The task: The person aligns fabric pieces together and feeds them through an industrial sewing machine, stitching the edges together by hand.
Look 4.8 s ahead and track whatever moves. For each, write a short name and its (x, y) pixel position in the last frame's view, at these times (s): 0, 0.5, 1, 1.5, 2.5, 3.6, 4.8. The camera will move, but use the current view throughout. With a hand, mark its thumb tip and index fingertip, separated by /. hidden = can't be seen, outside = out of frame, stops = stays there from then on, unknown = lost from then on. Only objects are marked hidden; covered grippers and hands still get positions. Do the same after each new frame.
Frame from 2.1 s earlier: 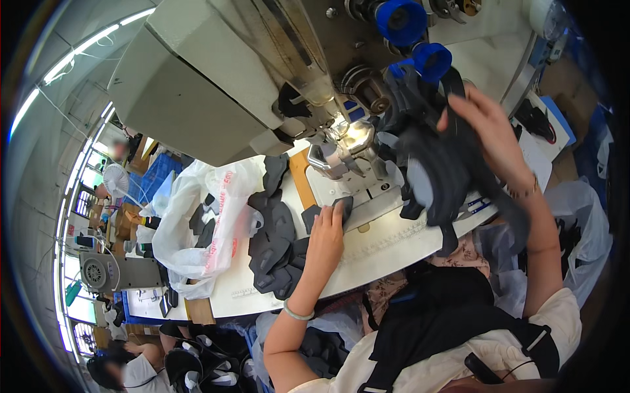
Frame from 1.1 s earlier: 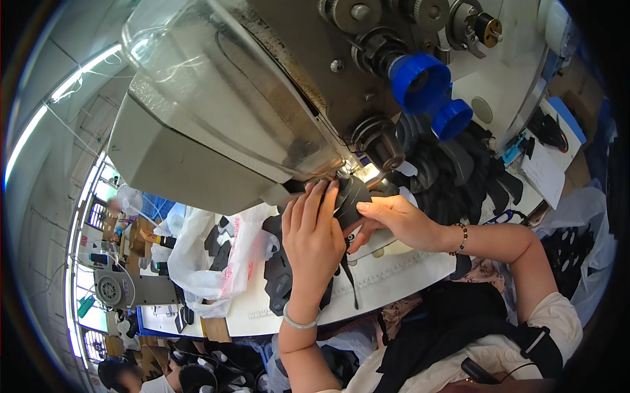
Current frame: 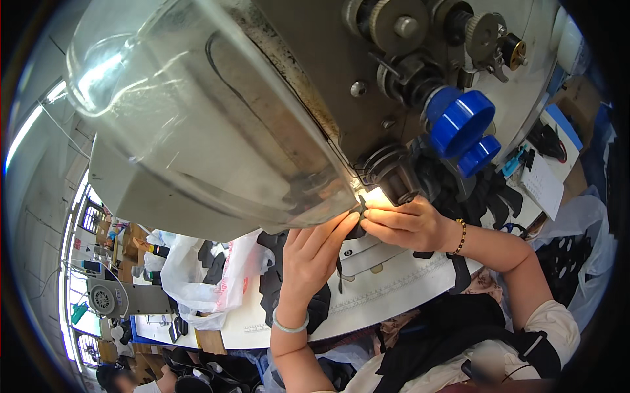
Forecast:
small dark grey fabric piece: (354, 214) (358, 219) (358, 225) (354, 225) (344, 235) stops
left hand: (342, 233)/(350, 218) (344, 236)/(350, 219) (345, 238)/(354, 219) (339, 240)/(351, 214) (333, 236)/(342, 215) (331, 234)/(341, 211) (327, 229)/(337, 208)
right hand: (376, 231)/(367, 225) (377, 234)/(370, 226) (378, 234)/(368, 226) (377, 234)/(366, 222) (371, 236)/(364, 223) (372, 233)/(361, 218) (368, 226)/(358, 215)

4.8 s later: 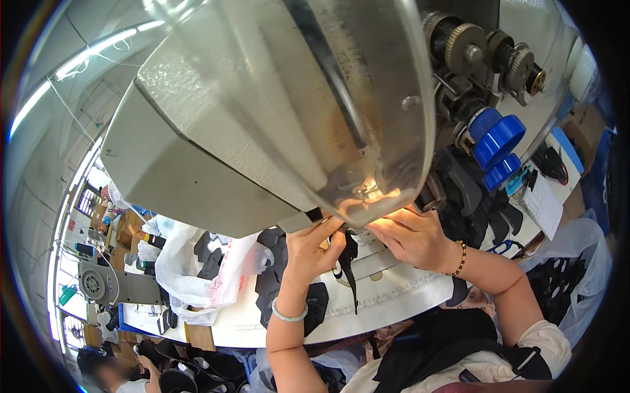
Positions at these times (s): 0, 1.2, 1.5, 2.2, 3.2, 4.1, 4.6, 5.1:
small dark grey fabric piece: (348, 238) (348, 226) (353, 219) (359, 221) (354, 214) (365, 227) (357, 234) (367, 231)
black ribbed shoe upper: hidden hidden hidden hidden (388, 246) (386, 268) (381, 265) (391, 256)
left hand: (333, 232)/(344, 212) (322, 240)/(334, 214) (329, 244)/(343, 211) (345, 254)/(357, 216) (354, 256)/(369, 227) (346, 252)/(358, 219) (345, 252)/(351, 223) (351, 257)/(361, 221)
right hand: (374, 232)/(367, 221) (380, 226)/(371, 216) (377, 232)/(367, 219) (385, 221)/(378, 214) (381, 225)/(377, 232) (377, 229)/(369, 229) (378, 229)/(373, 228) (389, 248)/(382, 238)

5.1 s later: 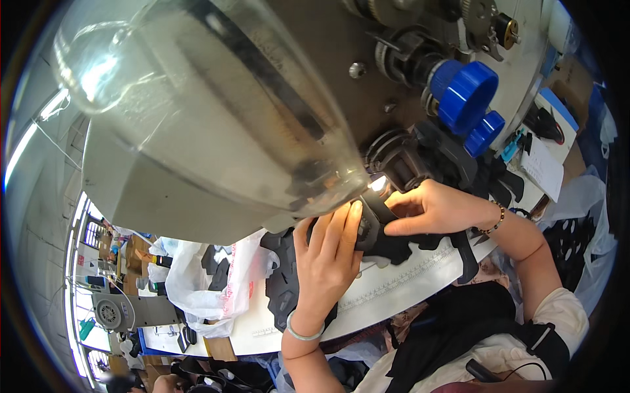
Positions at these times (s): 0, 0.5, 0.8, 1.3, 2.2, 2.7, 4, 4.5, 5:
small dark grey fabric piece: (364, 218) (356, 208) (357, 207) (359, 209) (359, 208) (356, 207) (345, 202) (337, 200) (336, 200)
black ribbed shoe upper: (392, 241) (389, 252) (388, 253) (387, 257) (384, 256) (376, 249) (371, 239) stops
left hand: (352, 247)/(355, 209) (341, 260)/(369, 221) (342, 246)/(368, 219) (330, 254)/(365, 224) (339, 250)/(368, 224) (334, 245)/(357, 219) (322, 240)/(348, 210) (322, 237)/(347, 208) (316, 245)/(344, 210)
right hand: (389, 232)/(381, 224) (385, 231)/(378, 222) (384, 233)/(371, 220) (383, 233)/(375, 225) (389, 220)/(405, 208) (380, 217)/(400, 207) (375, 209)/(376, 190) (398, 144)/(399, 164) (383, 142)/(386, 163)

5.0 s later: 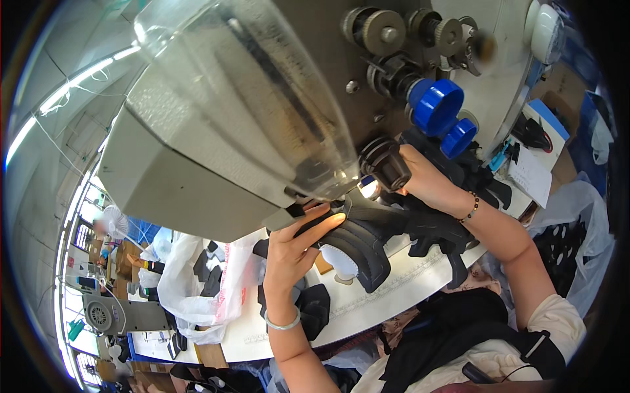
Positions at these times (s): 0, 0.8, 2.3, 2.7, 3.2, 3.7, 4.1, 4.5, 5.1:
small dark grey fabric piece: (330, 209) (333, 210) (330, 215) (329, 214) (325, 218) (320, 227) (336, 233) (338, 230) (337, 226)
black ribbed shoe upper: (362, 241) (364, 247) (366, 244) (365, 241) (370, 239) (362, 235) (373, 223) (379, 222) (376, 212)
left hand: (310, 252)/(337, 218) (315, 243)/(339, 217) (308, 247)/(331, 215) (314, 247)/(329, 213) (315, 247)/(334, 213) (312, 248)/(328, 213) (324, 250)/(340, 219) (332, 251)/(343, 215) (319, 251)/(338, 213)
right hand: (375, 154)/(377, 174) (403, 249)/(382, 224) (380, 228)/(361, 213) (379, 224)/(359, 210) (380, 223)/(360, 212) (381, 230)/(363, 218) (388, 218)/(373, 215) (390, 212)/(376, 211) (392, 225)/(370, 216)

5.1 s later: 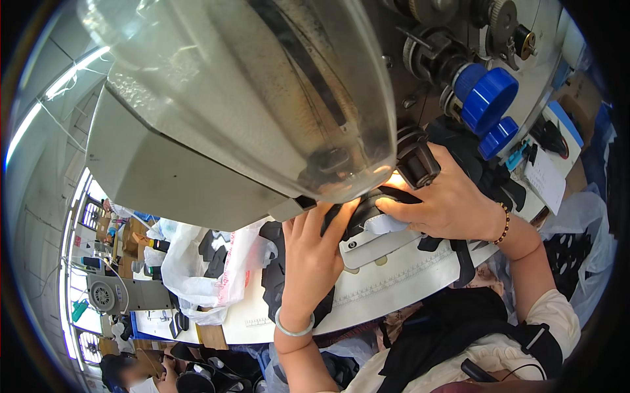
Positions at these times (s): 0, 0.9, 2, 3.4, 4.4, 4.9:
small dark grey fabric piece: (346, 214) (351, 204) (353, 215) (350, 227) (375, 224) (373, 218)
black ribbed shoe upper: (389, 202) (393, 198) (395, 192) (412, 192) (435, 204) (441, 204)
left hand: (326, 239)/(349, 201) (329, 231)/(351, 201) (340, 225)/(345, 200) (323, 230)/(350, 200) (357, 237)/(376, 208) (368, 233)/(378, 207)
right hand: (404, 217)/(383, 207) (401, 209)/(382, 203) (400, 197)/(383, 186) (409, 183)/(395, 179) (410, 140)/(404, 131) (379, 150)/(376, 161)

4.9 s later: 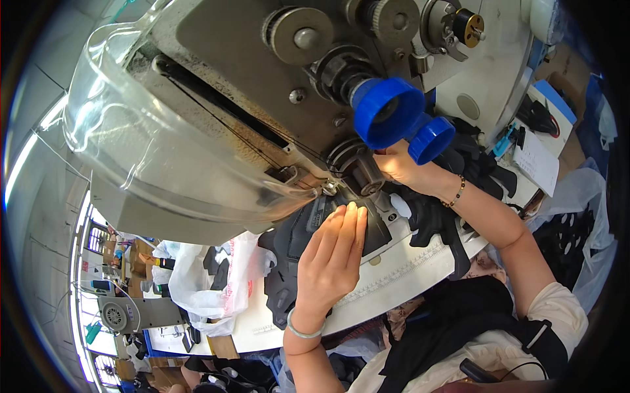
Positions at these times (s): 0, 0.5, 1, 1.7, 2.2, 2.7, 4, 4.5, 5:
small dark grey fabric piece: (354, 222) (349, 224) (346, 223) (348, 222) (353, 217) (330, 212) (317, 211) (322, 210) (318, 204)
left hand: (352, 237)/(357, 211) (355, 229)/(362, 210) (360, 229)/(359, 208) (352, 219)/(358, 204) (347, 220)/(354, 200) (349, 214)/(353, 195) (340, 217)/(340, 206) (336, 222)/(343, 206) (332, 219)/(339, 206)
right hand: (355, 157)/(353, 167) (358, 156)/(357, 163) (361, 156)/(367, 162) (362, 169)/(353, 157) (360, 168)/(351, 150) (359, 154)/(354, 155) (379, 156)/(393, 169) (379, 141)/(368, 148) (386, 156)/(374, 138)

